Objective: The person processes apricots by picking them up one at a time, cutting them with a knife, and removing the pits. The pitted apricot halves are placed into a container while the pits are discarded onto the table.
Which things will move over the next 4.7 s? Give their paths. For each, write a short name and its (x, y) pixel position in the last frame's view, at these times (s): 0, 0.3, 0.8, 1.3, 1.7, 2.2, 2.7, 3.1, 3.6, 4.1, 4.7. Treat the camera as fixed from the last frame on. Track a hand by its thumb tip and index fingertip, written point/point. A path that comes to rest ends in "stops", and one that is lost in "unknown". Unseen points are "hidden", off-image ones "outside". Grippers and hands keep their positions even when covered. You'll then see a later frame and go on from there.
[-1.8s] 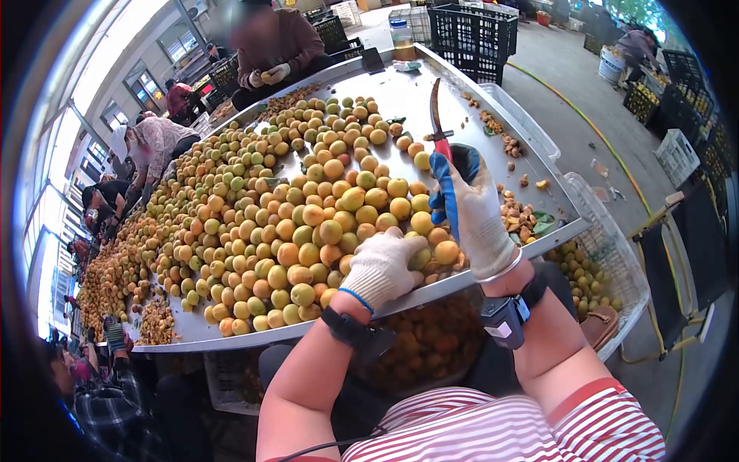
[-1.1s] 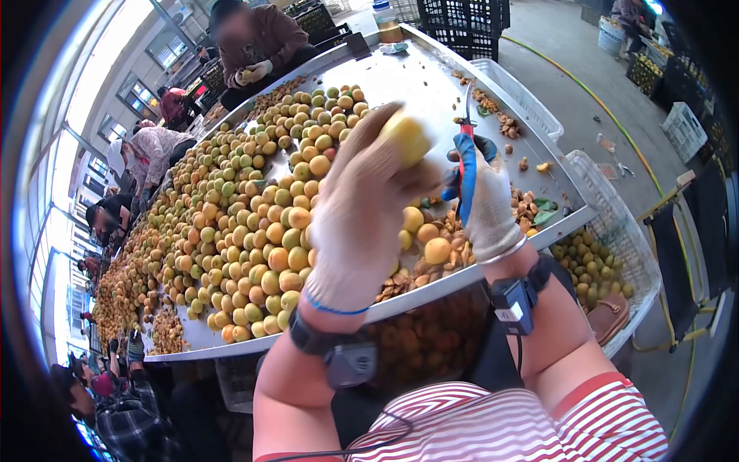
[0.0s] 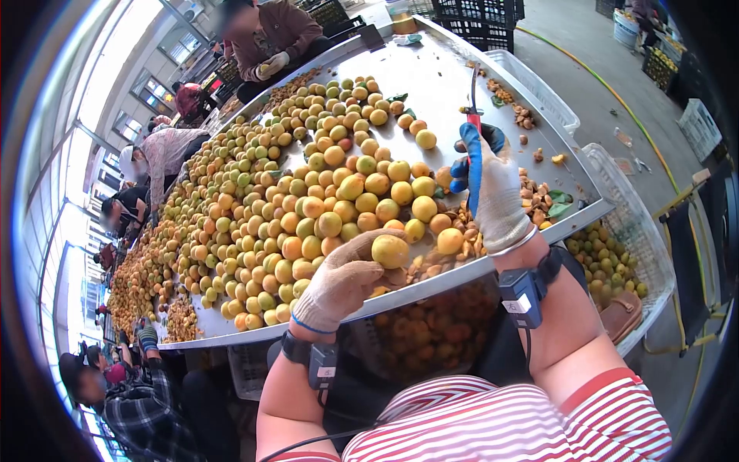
curved knife with red handle: (473, 118) (475, 118) (428, 154) (373, 198) (364, 229) (367, 239) (366, 238) (357, 227) (360, 255) (356, 264) (356, 259)
yellow-green apricot: (390, 251) (404, 262) (338, 214) (338, 229) (326, 248) (323, 250) (333, 249) (328, 239) (298, 236) (303, 235) (311, 237)
left hand: (382, 267)/(398, 236) (395, 278)/(416, 235) (342, 221)/(342, 191) (356, 238)/(350, 215) (351, 265)/(337, 226) (360, 271)/(330, 227) (364, 266)/(336, 231) (337, 248)/(345, 223) (310, 257)/(308, 205) (276, 236)/(332, 210) (308, 238)/(324, 214)
right hand: (466, 124)/(468, 130) (467, 126)/(468, 130) (430, 149)/(424, 159) (375, 204)/(372, 214) (366, 242)/(360, 250) (368, 251)/(357, 250) (365, 249)/(359, 245) (368, 218)/(365, 258) (364, 267)/(360, 262) (357, 274)/(353, 254) (357, 268)/(357, 256)

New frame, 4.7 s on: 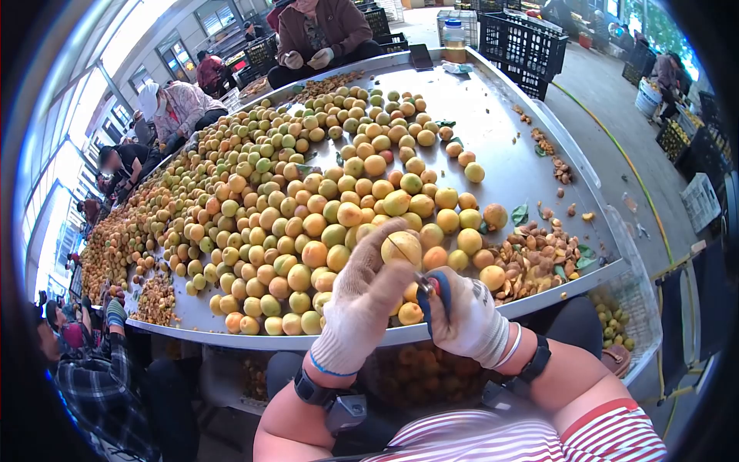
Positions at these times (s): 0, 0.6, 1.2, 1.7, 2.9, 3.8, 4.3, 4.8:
curved knife with red handle: (425, 284) (427, 274) (457, 265) (477, 250) (600, 272) (537, 223) (580, 217) (582, 209)
yellow-green apricot: (401, 252) (357, 234) (386, 253) (408, 266) (471, 303) (471, 283) hidden hidden
left hand: (397, 252)/(403, 227) (341, 241)/(360, 214) (439, 278)/(447, 266) (379, 245)/(424, 243) (479, 312)/(478, 276) (465, 298)/(465, 263) (454, 275)/(434, 256) (452, 347)/(453, 332)
right hand: (424, 294)/(427, 280) (428, 287)/(425, 278) (443, 275)/(451, 266) (452, 278)/(448, 277) (554, 243)/(522, 288) (508, 207)/(496, 229) (554, 191)/(544, 230) (554, 192)/(539, 222)

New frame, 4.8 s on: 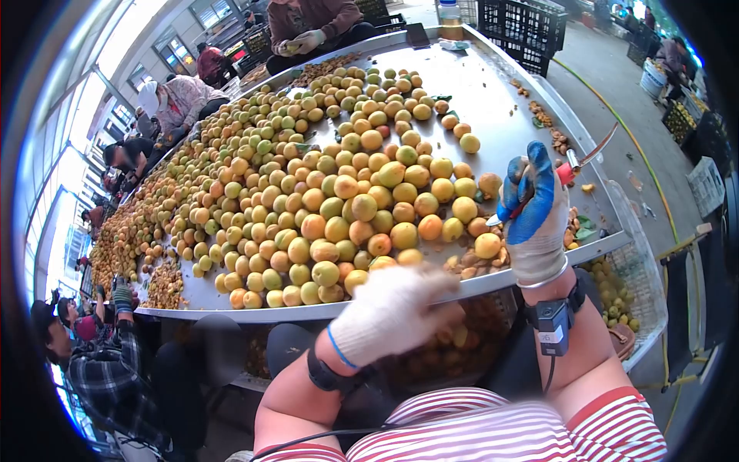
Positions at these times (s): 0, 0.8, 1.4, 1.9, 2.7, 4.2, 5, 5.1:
curved knife with red handle: (569, 167) (563, 170) (551, 173) (523, 167) (504, 174) (478, 181) (463, 189) (462, 191)
greenish apricot: hidden hidden (423, 248) (711, 282) hidden hidden hidden hidden
yellow apricot: hidden hidden hidden hidden hidden (327, 263) (288, 255) (294, 253)
left hand: (442, 311)/(443, 296) (363, 263)/(354, 252) (410, 269)/(413, 199) (664, 305)/(678, 214) (287, 249)/(282, 238) (282, 252)/(358, 251) (303, 268)/(294, 249) (311, 269)/(299, 250)
right hand: (538, 151)/(525, 182) (538, 149)/(514, 174) (526, 159)/(511, 164) (498, 154)/(489, 150) (474, 164)/(469, 181) (451, 183)/(451, 197) (440, 195)/(443, 208) (438, 195)/(441, 208)

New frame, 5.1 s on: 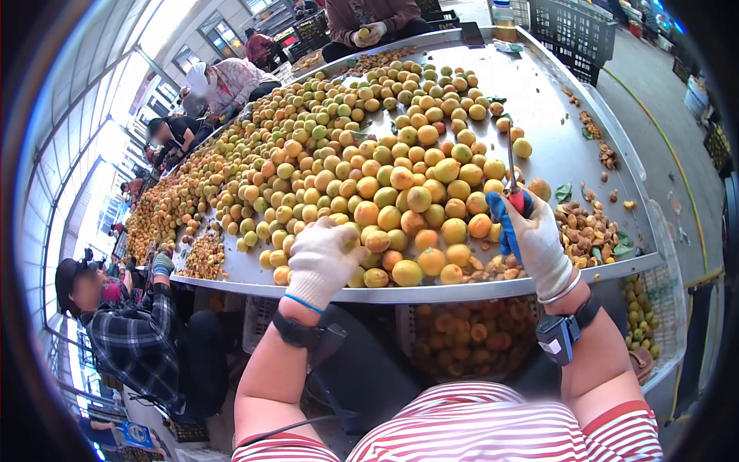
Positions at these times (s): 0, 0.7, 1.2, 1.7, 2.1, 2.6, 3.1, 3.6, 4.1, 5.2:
curved knife with red handle: (515, 194) (512, 195) (515, 195) (509, 194) (505, 193) (503, 207) (500, 223) (484, 222) (513, 193) (480, 241)
large orange apricot: (366, 214) (366, 214) (367, 212) (463, 213) (473, 214) (446, 213) (467, 230) (462, 229) (471, 203) (446, 209)
left hand: (362, 254)/(353, 234) (372, 228)/(368, 211) (369, 222)/(359, 208) (454, 237)/(457, 178) (483, 240)/(468, 175) (445, 228)/(460, 178) (477, 254)/(475, 200) (467, 246)/(468, 201) (476, 224)/(459, 172) (476, 253)/(440, 171)
right hand: (493, 196)/(495, 208) (494, 196)/(493, 206) (493, 198)/(494, 208) (483, 210)/(480, 203) (499, 195)/(496, 195) (501, 225)/(490, 230) (499, 240)/(486, 236) (483, 229)/(474, 249) (500, 206)/(491, 211) (485, 261)/(484, 246)

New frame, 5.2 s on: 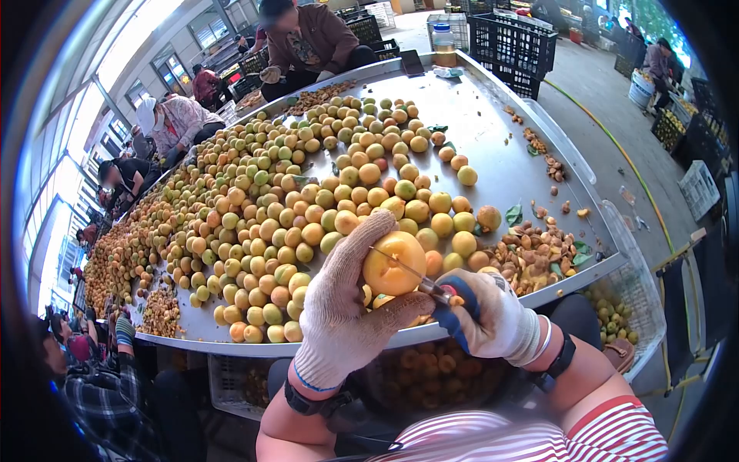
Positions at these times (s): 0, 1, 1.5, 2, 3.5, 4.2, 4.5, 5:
curved knife with red handle: (433, 289) (431, 300) (427, 297) (432, 300) (507, 242) (509, 266) (628, 243) (603, 264)
large orange apricot: (394, 263) (379, 268) (382, 262) (397, 270) (428, 306) (388, 279) (460, 319) (469, 318)
orange apricot half: hidden hidden hidden hidden (466, 297) (449, 367) hidden hidden
left hand: (431, 305)/(383, 224) (426, 311)/(359, 226) (418, 302)/(382, 234) (418, 317)/(390, 229) (404, 263)/(450, 302) (386, 285)/(394, 237) (459, 335)/(470, 278) (470, 330)/(476, 278)
right hand: (441, 308)/(438, 293) (432, 314)/(431, 291) (426, 311)/(428, 292) (426, 311)/(428, 292) (455, 279)/(455, 255) (461, 296)/(454, 290) (574, 245)/(557, 256) (542, 249)/(505, 278)

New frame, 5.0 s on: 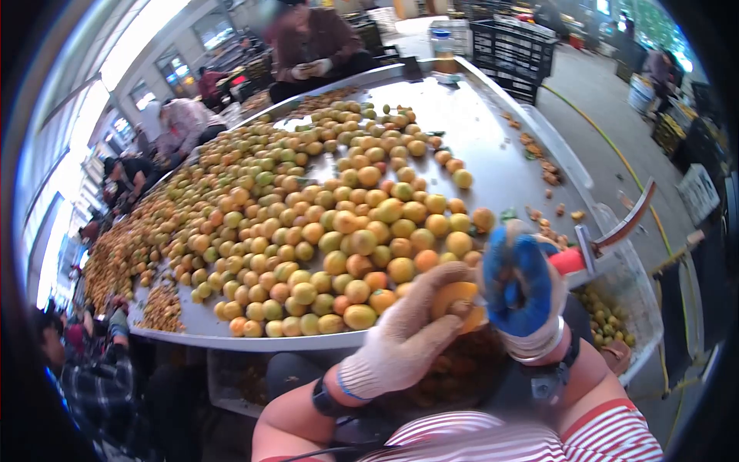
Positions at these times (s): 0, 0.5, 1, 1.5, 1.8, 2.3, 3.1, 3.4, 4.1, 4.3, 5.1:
curved knife with red handle: (583, 252) (545, 216) (530, 214) (537, 222) (561, 211) (471, 234) (471, 210) (470, 212) (434, 269) (427, 271) (445, 232)
large orange apricot: (457, 307) (462, 299) (466, 291) (470, 285) hidden hidden hidden hidden hidden hidden hidden
small reddish-orange apricot: hidden hidden hidden hidden hidden hidden hidden (422, 252) (398, 281) (392, 280) (395, 249)
left hand: (458, 318)/(465, 270) (441, 309)/(442, 264) (454, 310)/(449, 269) (468, 284)/(468, 256) (439, 254)/(437, 249) (449, 272)/(440, 251) (434, 275)/(431, 253) (426, 265)/(416, 236) (411, 305)/(402, 254) (415, 305)/(394, 250) (403, 261)/(397, 224)
right hand: (522, 238)/(489, 267) (494, 245)/(491, 215) (488, 240)/(493, 204) (513, 201)/(516, 235) (536, 187)/(528, 215) (451, 242)/(450, 242) (461, 225)/(471, 213) (467, 221)/(459, 223) (432, 281)/(427, 294) (428, 282)/(419, 284) (460, 225)/(442, 273)

